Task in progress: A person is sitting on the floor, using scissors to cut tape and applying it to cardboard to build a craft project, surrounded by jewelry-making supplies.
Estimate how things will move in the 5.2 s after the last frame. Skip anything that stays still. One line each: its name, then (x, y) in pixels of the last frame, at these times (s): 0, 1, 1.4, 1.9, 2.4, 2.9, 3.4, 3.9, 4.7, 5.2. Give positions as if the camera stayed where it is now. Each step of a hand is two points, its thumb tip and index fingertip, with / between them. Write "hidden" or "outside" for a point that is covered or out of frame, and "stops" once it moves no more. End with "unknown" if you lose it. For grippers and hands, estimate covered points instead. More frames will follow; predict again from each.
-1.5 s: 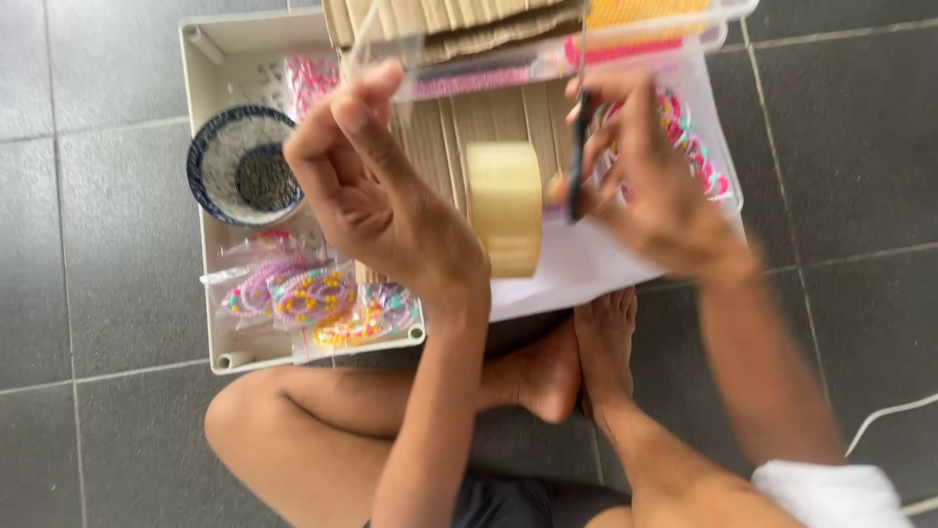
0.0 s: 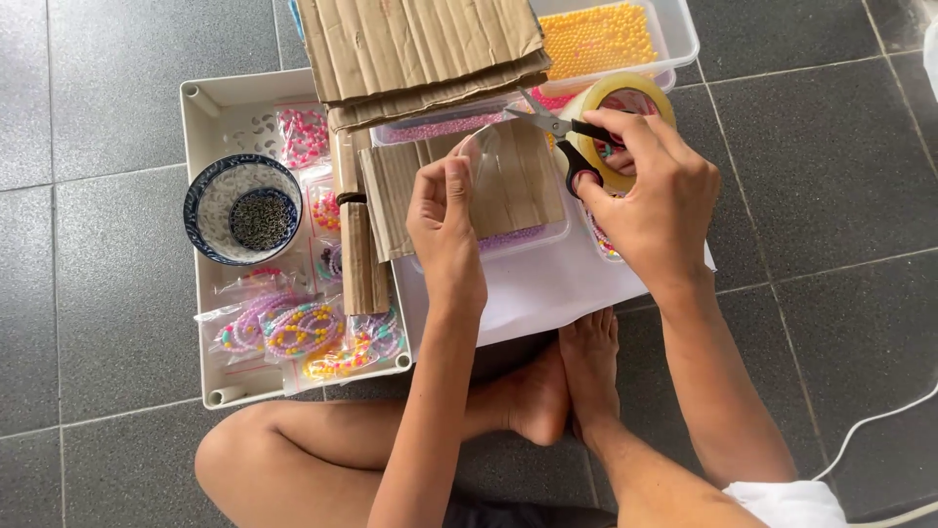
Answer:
roll of clear packing tape: (621, 129) (611, 129) (594, 144) (612, 165) (597, 157) stops
black and pink scissors: (564, 132) (556, 136) (547, 135) (532, 144) (514, 167) stops
strip of clear tape: (491, 147) (491, 151) (486, 153) (477, 155) (474, 157) (471, 150) (470, 151) (510, 150) (571, 64) (543, 48)
left hand: (458, 165)/(472, 163) (456, 165)/(469, 164) (459, 169)/(471, 169) (447, 170)/(461, 171) (444, 170)/(459, 166) (445, 169)/(455, 163) (435, 170)/(447, 163) (460, 171)/(468, 155) (449, 171)/(458, 161) (454, 176)/(459, 163)
right hand: (587, 178)/(589, 115) (584, 180)/(590, 146) (581, 164)/(581, 136) (584, 148)/(571, 149) (477, 151)/(501, 146) (486, 145)/(488, 158) (522, 199)/(512, 184) (555, 148)/(544, 125) (582, 44)/(593, 20) (544, 68)/(539, 34)

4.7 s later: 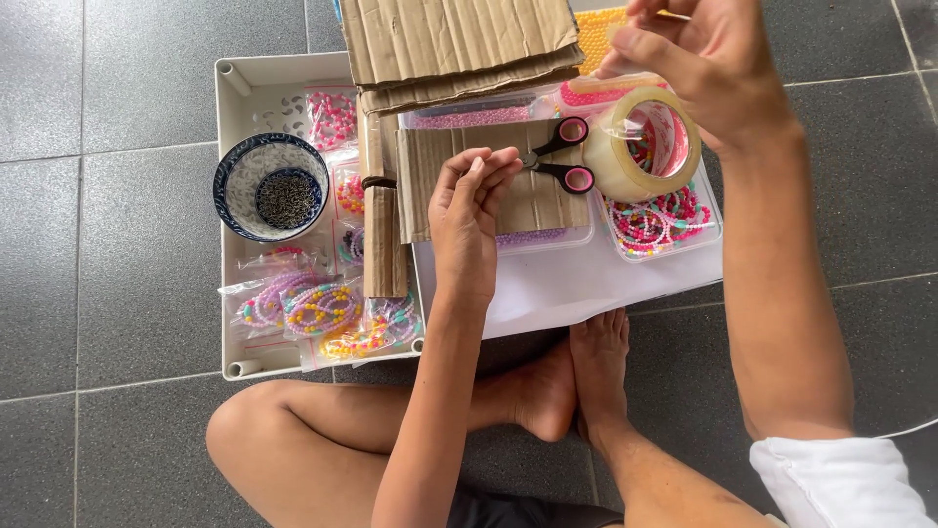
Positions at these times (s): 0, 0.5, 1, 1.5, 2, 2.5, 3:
strip of clear tape: (604, 62) (575, 46) (588, 45) (560, 89) (544, 91) (552, 99) (533, 97)
left hand: (475, 164)/(485, 155) (480, 169)/(485, 156) (481, 187)/(488, 158) (479, 174)/(490, 161) (508, 117)/(506, 91) (535, 112)/(534, 110) (538, 101)/(532, 89)
right hand: (616, 42)/(629, 19) (575, 66)/(571, 32) (573, 73)/(581, 41) (563, 120)/outside (544, 120)/outside (546, 138)/(529, 29) (546, 112)/(546, 80)

